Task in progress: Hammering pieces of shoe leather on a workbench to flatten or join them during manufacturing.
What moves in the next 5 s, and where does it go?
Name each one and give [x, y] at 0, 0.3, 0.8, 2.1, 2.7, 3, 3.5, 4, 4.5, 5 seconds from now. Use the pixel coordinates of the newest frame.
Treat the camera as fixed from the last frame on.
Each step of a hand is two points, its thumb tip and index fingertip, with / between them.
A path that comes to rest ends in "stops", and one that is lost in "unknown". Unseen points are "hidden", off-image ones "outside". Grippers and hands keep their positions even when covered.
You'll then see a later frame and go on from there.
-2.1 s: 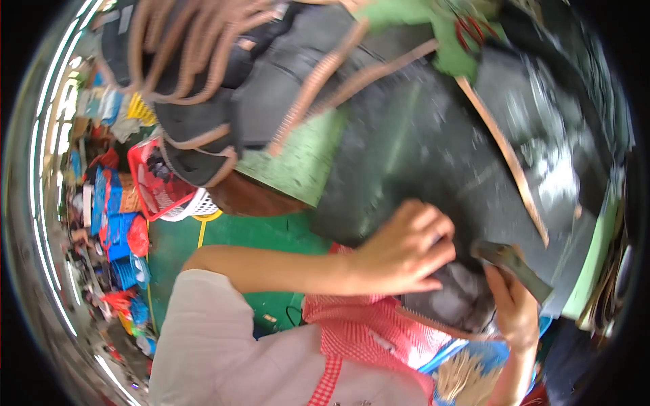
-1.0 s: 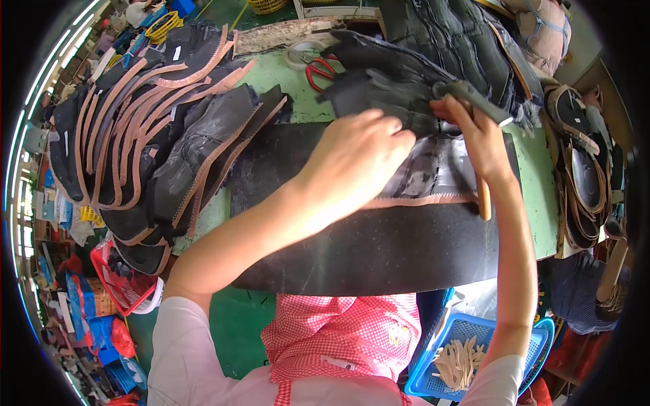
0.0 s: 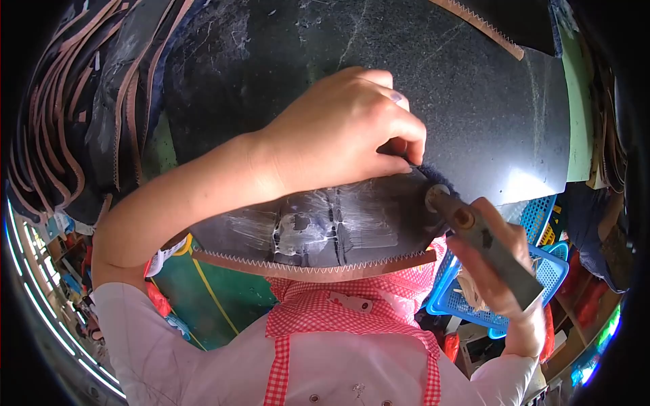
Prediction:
hammer with wooden handle: [481, 240] [474, 210] [459, 221] [460, 186] [444, 207] [428, 210] [415, 194] [380, 234] [476, 206] [452, 214]
black leather shoe piece with tan trim: [315, 228] [313, 225] [316, 233] [308, 238] [302, 238] [300, 239] [294, 247] [293, 251] [376, 234] [374, 239]
left hand: [400, 163]/[407, 153] [393, 172]/[394, 168] [378, 168]/[386, 159] [349, 186]/[357, 172] [333, 188]/[338, 183] [319, 188]/[326, 177] [307, 197]/[309, 187] [305, 202]/[305, 192] [368, 183]/[377, 166] [356, 190]/[362, 181]
right hand: [454, 245]/[467, 227] [459, 216]/[465, 201] [441, 214]/[447, 195] [423, 208]/[427, 179] [409, 219]/[404, 200] [383, 217]/[381, 193] [383, 202]/[377, 185] [370, 222]/[372, 205] [451, 212]/[455, 202] [430, 216]/[430, 198]

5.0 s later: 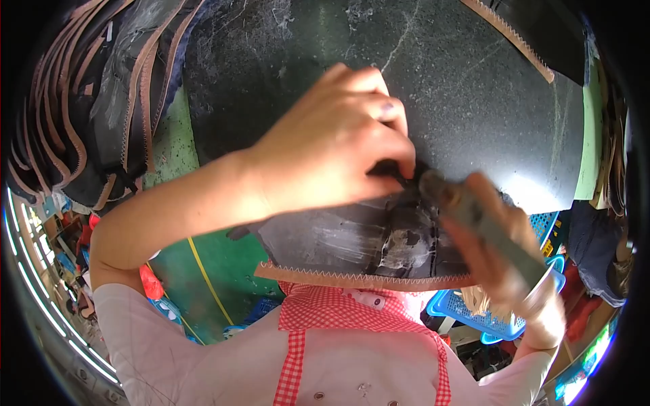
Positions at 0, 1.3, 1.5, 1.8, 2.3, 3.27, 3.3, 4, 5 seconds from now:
hammer with wooden handle: [475, 218] [452, 227] [445, 208] [433, 213] [486, 224] [468, 215] [461, 221] [435, 227] [453, 208]
black leather shoe piece with tan trim: [404, 239] [395, 252] [388, 247] [383, 249] [436, 236] [423, 239] [419, 239] [407, 239] [420, 233]
left hand: [385, 188]/[393, 180] [340, 209]/[353, 197] [329, 204]/[341, 191] [321, 199]/[328, 193] [382, 184]/[393, 167] [353, 198]/[358, 190] [356, 199]/[361, 191] [348, 203]/[348, 185] [355, 207]/[361, 195]
right hand: [455, 218]/[456, 201] [420, 221]/[412, 200] [411, 222]/[400, 194] [395, 219]/[390, 200] [456, 224]/[464, 215] [424, 216]/[421, 207] [419, 220]/[417, 210] [417, 217]/[417, 200] [424, 209]/[423, 197]

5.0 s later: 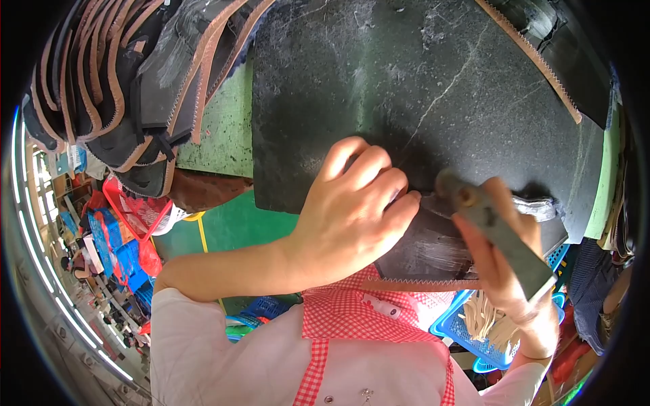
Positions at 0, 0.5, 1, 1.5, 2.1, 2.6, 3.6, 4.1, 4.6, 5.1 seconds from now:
hammer with wooden handle: [492, 223] [460, 245] [592, 146] hidden [584, 148] [586, 79] [536, 262] [535, 238] [539, 244] [530, 235]
black leather shoe piece with tan trim: [452, 246] [436, 251] [506, 255] [207, 2] [198, 18] stops
black leather shoe piece with tan trim: hidden hidden hidden hidden hidden [579, 241] [405, 230] [407, 236] [407, 248] [407, 253]
black leather shoe piece with tan trim: [550, 46] [550, 46] [550, 46] outside [530, 126] [528, 89] [559, 113] stops
left hand: [401, 212]/[410, 200] [404, 211]/[403, 203] [438, 253]/[459, 223] [168, 51]/[135, 14] [491, 114]/[505, 45] [518, 250]/[520, 247] [478, 189]/[486, 185] [468, 192]/[479, 186] [459, 203]/[469, 200] [451, 208]/[460, 204]
right hand: [466, 221]/[467, 210] [455, 229]/[450, 212] [568, 143]/[563, 139] unknown

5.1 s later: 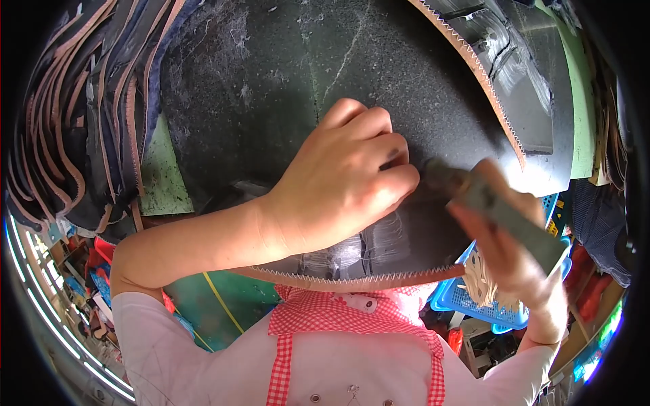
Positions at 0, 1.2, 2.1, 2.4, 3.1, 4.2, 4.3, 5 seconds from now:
hammer with wooden handle: [492, 205] [457, 199] [445, 193] [430, 210] [389, 223] [470, 212] [486, 213] [462, 204]
black leather shoe piece with tan trim: [350, 252] [327, 241] [335, 252] [325, 249] [309, 246] [400, 236] [407, 232] [400, 235]
left hand: [392, 193]/[398, 188] [337, 190]/[347, 181] [328, 204]/[337, 200] [316, 199]/[320, 194] [295, 200]/[297, 188] [375, 177]/[384, 158] [367, 184]/[378, 164] [345, 195]/[352, 188]
right hand: [470, 200]/[473, 187] [418, 221]/[424, 205] [405, 210]/[406, 189] [392, 207]/[382, 183] [366, 213]/[365, 199] [449, 210]/[460, 195] [449, 211]/[459, 202] [425, 209]/[423, 193]

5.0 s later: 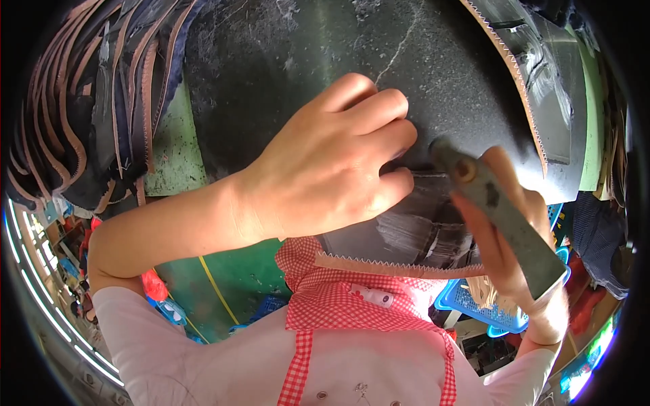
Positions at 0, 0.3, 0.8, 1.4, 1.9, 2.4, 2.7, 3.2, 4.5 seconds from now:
hammer with wooden handle: [494, 203] [462, 222] [467, 203] [476, 197] [455, 192] [451, 174] [600, 113] [569, 165] [508, 231]
black leather shoe piece with tan trim: [437, 228] [418, 234] [413, 231] [416, 227] [412, 228] [421, 236] [359, 143] [113, 72] [113, 72]
black leather shoe piece with tan trim: [533, 66] [533, 66] [533, 66] [533, 66] [533, 66] [533, 66] [519, 39] [484, 95] [371, 223]
left hand: [381, 185]/[392, 178] [367, 179]/[383, 166] [354, 182]/[365, 165] [355, 179]/[357, 170] [344, 182]/[346, 165] [360, 197]/[359, 169] [163, 136]/[143, 108] [221, 76]/outside [425, 165]/[438, 157]
right hand: [460, 205]/[459, 189] [444, 212]/[445, 196] [423, 212]/[426, 183] [427, 196]/[432, 174] [421, 196]/[419, 169] [416, 197]/[415, 169] [569, 97]/[570, 93] [525, 183]/[531, 148] [484, 237]/[489, 221]

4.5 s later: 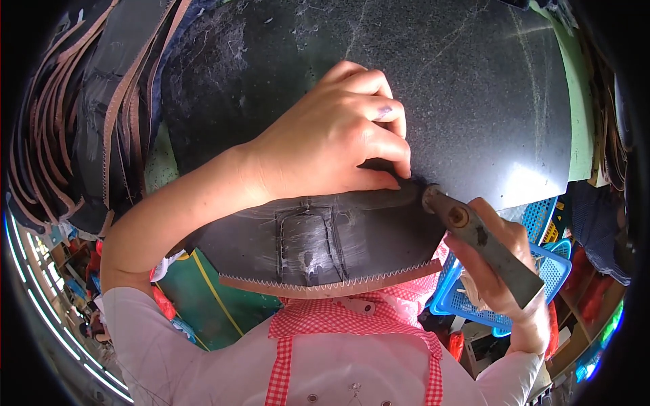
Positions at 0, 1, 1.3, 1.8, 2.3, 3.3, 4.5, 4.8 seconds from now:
hammer with wooden handle: [479, 238] [478, 195] [484, 199] [443, 230] [447, 215] [385, 242] [358, 246] [341, 250]
black leather shoe piece with tan trim: [320, 242] [314, 253] [314, 262] [304, 261] [296, 264] [282, 260] [262, 264] [254, 265]
left hand: [384, 178]/[395, 170] [369, 196]/[374, 184] [370, 201]/[378, 190] [349, 206]/[358, 189] [334, 214]/[341, 204] [304, 202]/[304, 186] [277, 207]/[279, 199] [268, 205]/[271, 197]
right hand: [453, 245]/[458, 229] [439, 210]/[442, 176] [444, 201]/[443, 190] [420, 222]/[421, 202] [409, 224]/[407, 209] [366, 228]/[356, 212] [344, 234]/[336, 217] [328, 233]/[322, 216]

